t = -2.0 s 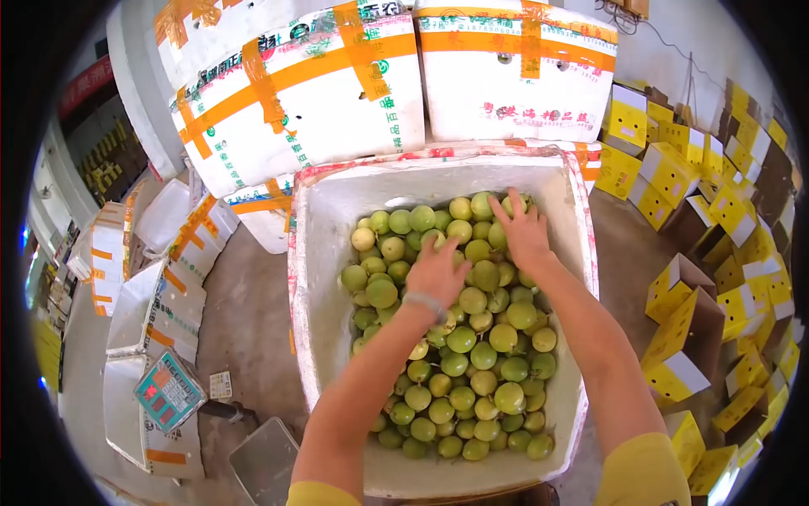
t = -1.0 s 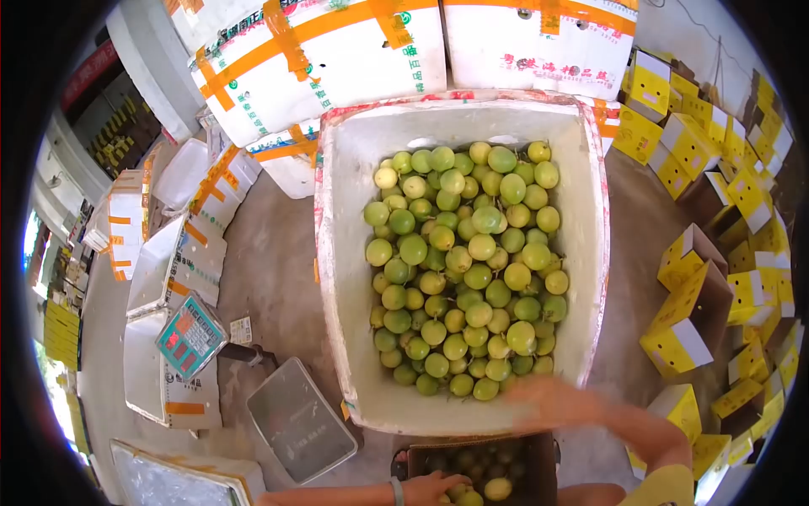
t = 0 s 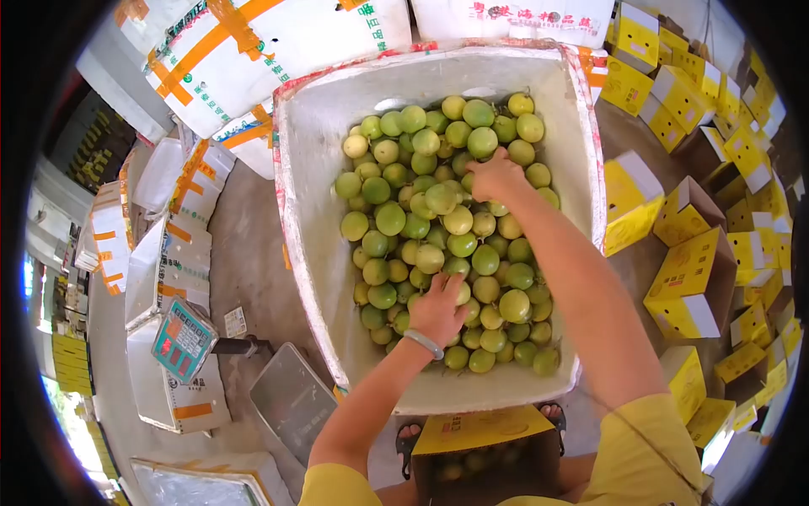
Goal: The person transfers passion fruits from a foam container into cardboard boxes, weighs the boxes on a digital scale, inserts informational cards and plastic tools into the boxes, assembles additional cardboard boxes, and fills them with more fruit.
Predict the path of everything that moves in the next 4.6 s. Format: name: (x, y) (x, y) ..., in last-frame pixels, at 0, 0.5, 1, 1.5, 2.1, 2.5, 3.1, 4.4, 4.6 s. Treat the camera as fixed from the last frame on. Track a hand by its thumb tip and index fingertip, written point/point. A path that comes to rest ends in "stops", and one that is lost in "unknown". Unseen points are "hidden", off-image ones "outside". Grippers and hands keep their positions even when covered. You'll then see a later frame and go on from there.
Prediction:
yellow passion fruit: hidden hidden hidden hidden hidden hidden (398, 442) (373, 433) (374, 447)
left hand: (465, 308)/(460, 277) (510, 343)/(520, 294) (506, 310)/(497, 278) (430, 334)/(431, 308) (471, 301)/(473, 284) (467, 223)/(456, 182) (485, 494)/(475, 460) (389, 442)/(381, 428) (378, 448)/(371, 435)
right hand: (484, 195)/(469, 165) (496, 250)/(487, 203) (502, 261)/(497, 238) (507, 270)/(498, 253) (513, 281)/(498, 273) (507, 283)/(492, 269) (515, 436)/(507, 403) (517, 401)/(519, 391) (513, 402)/(516, 394)

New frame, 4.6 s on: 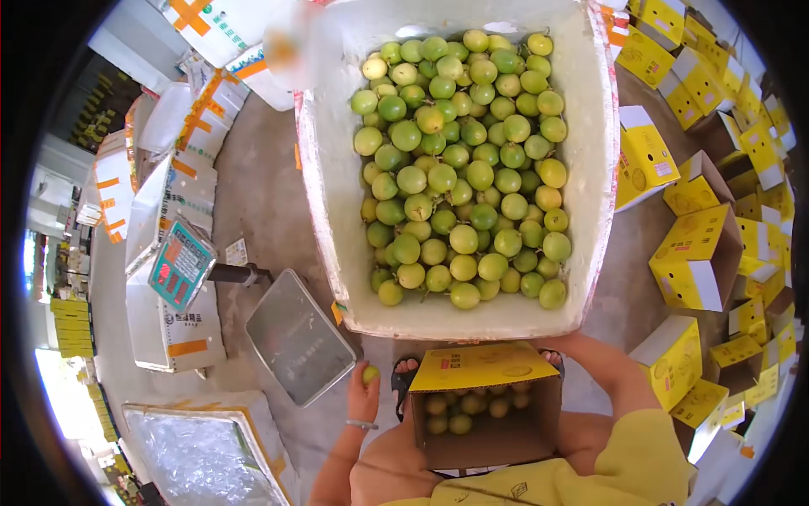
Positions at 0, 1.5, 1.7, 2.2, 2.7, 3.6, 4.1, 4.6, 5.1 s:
yellow cardboard box: (484, 405) (495, 399) (478, 405) (475, 374) (475, 374) (475, 374) (475, 374) (475, 374) (469, 402)
yellow-green passion fruit: hidden (533, 236) (496, 399) hidden hidden hidden hidden hidden hidden
handful of passion fruits: hidden hidden hidden hidden hidden hidden (531, 62) (527, 146) (488, 412)
left hand: (374, 379)/(367, 365) (475, 417)/(492, 399) (448, 373)/(458, 359) (371, 213)/(365, 180) (387, 175)/(385, 128) (426, 72)/(429, 43) (483, 80)/(488, 69) (490, 427)/(482, 402) (450, 454)/(460, 443)
right hand: (517, 336)/(520, 329) (550, 258)/(521, 227) (515, 419)/(475, 389) (380, 94)/(368, 74) (370, 101)/(372, 79) (479, 108)/(471, 84) (523, 73)/(533, 57) (532, 182)/(515, 146) (501, 439)/(473, 415)

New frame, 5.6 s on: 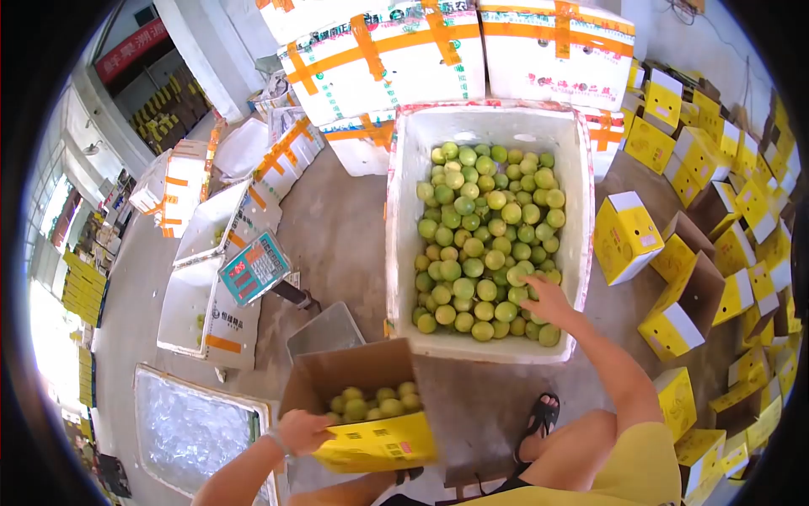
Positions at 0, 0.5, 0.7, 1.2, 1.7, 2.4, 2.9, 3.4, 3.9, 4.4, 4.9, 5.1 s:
yellow cardboard box: (360, 409) (306, 365) stops
pair of passion fruits: hidden hidden hidden hidden (487, 268) (483, 261) (286, 337) hidden hidden hidden hidden hidden
pair of passion fruits: hidden hidden hidden (522, 242) (526, 248) (537, 262) (496, 293) (384, 331) (314, 360) (350, 366) (460, 370) (469, 364)
left hand: (333, 437)/(327, 430) (361, 319)/(355, 313) (446, 265)/(448, 241) (473, 264)/(473, 230) (485, 276)/(487, 252) (477, 241)/(498, 247) (294, 345)/(279, 325) (305, 457)/(303, 454) (285, 436)/(282, 432) (282, 418)/(277, 408) (295, 354)/(293, 339) (301, 354)/(298, 339)
right hand: (524, 306)/(522, 279) (508, 222)/(488, 196) (507, 222)/(488, 195) (520, 258)/(520, 228) (532, 253)/(538, 228) (555, 249)/(533, 248) (507, 279)/(492, 281) (380, 298)/(375, 326) (302, 360)/(301, 329) (346, 385)/(330, 349) (446, 374)/(441, 345) (454, 371)/(452, 342)

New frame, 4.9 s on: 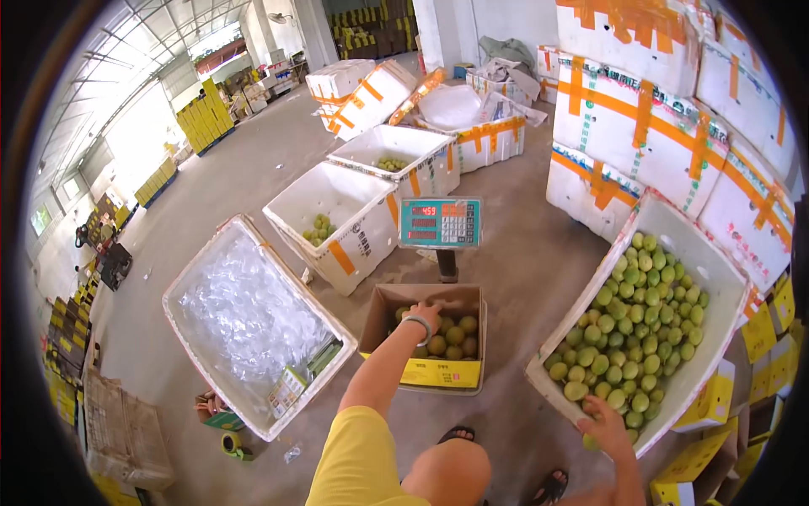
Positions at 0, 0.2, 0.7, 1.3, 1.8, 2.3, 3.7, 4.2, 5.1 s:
yellow cardboard box: (426, 336) (426, 336) (426, 336) (423, 337) (423, 336) hidden hidden outside hidden
yellow cardboard box: (693, 466) (693, 466) (693, 466) (693, 466) (693, 466) (693, 466) (619, 499) (546, 479) (556, 461)
pair of passion fruits: (592, 428) (592, 426) (575, 416) (618, 422) (544, 380) hidden hidden hidden hidden
left hand: (435, 322)/(440, 308) (436, 325)/(439, 310) (546, 397)/(542, 378) (443, 375)/(440, 353) (422, 361)/(424, 346) unknown
right hand: (581, 426)/(588, 400) (581, 426)/(589, 401) (552, 428)/(571, 384) (618, 417)/(628, 394) (548, 351)/(552, 325) unknown

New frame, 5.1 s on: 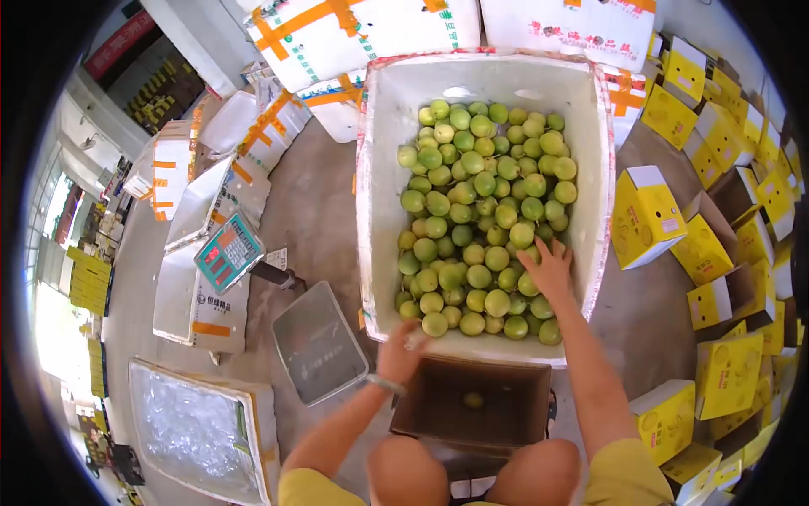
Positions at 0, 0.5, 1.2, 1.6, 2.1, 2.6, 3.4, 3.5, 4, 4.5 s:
heap of passion fruits: hidden (479, 320) (477, 318) (475, 319) (479, 320) (484, 323) (466, 388) (467, 396) stops
heap of passion fruits: hidden hidden hidden hidden hidden hidden hidden hidden (477, 271) (459, 274)
left hand: (431, 344)/(423, 332) (419, 280)/(417, 275) (427, 281)/(439, 279) (436, 284)/(429, 275) (430, 270)/(436, 274) (444, 275)/(460, 285) (434, 383)/(454, 365) (432, 352)/(439, 338) (425, 255)/(405, 255) (416, 247)/(421, 248)
right hand: (520, 263)/(540, 238) (524, 342)/(547, 303) (530, 325)/(532, 291) (539, 338)/(539, 300) (535, 303)/(543, 296) (541, 294)/(536, 281) (492, 402)/(475, 364) (529, 319)/(521, 304) (497, 226)/(512, 218) (459, 245)/(468, 225)

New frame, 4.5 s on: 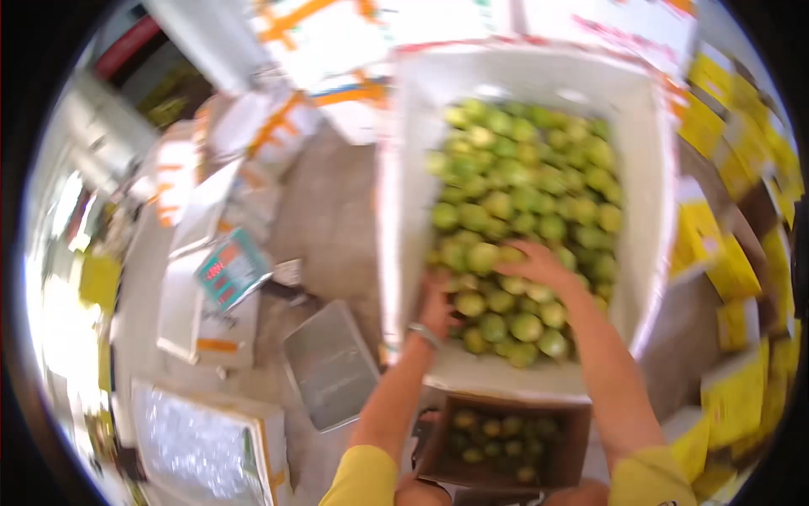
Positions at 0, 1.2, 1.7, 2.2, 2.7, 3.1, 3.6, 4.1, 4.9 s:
yellow cardboard box: (502, 443) (502, 443) (502, 443) (502, 443) (502, 443) (502, 443) (502, 443) (497, 450) (276, 392)
heap of passion fruits: (496, 301) (515, 337) (519, 344) (503, 445) (509, 446) hidden hidden hidden hidden
handful of passion fruits: hidden hidden hidden hidden (506, 334) (507, 336) (504, 447) hidden hidden
left hand: (449, 272)/(453, 271) (474, 308)/(484, 303) (489, 308)/(507, 317) (487, 427)/(496, 390) (497, 314)/(488, 307) (505, 322)/(505, 319) (497, 442)/(496, 429) (455, 498)/(457, 494) (277, 441)/(273, 437)
right hand: (500, 271)/(508, 246) (572, 326)/(572, 312) (543, 322)/(535, 304) (547, 418)/(541, 385) (527, 357)/(540, 304) (524, 345)/(530, 300) (539, 452)/(515, 409) (494, 314)/(465, 301) (478, 339)/(470, 310)

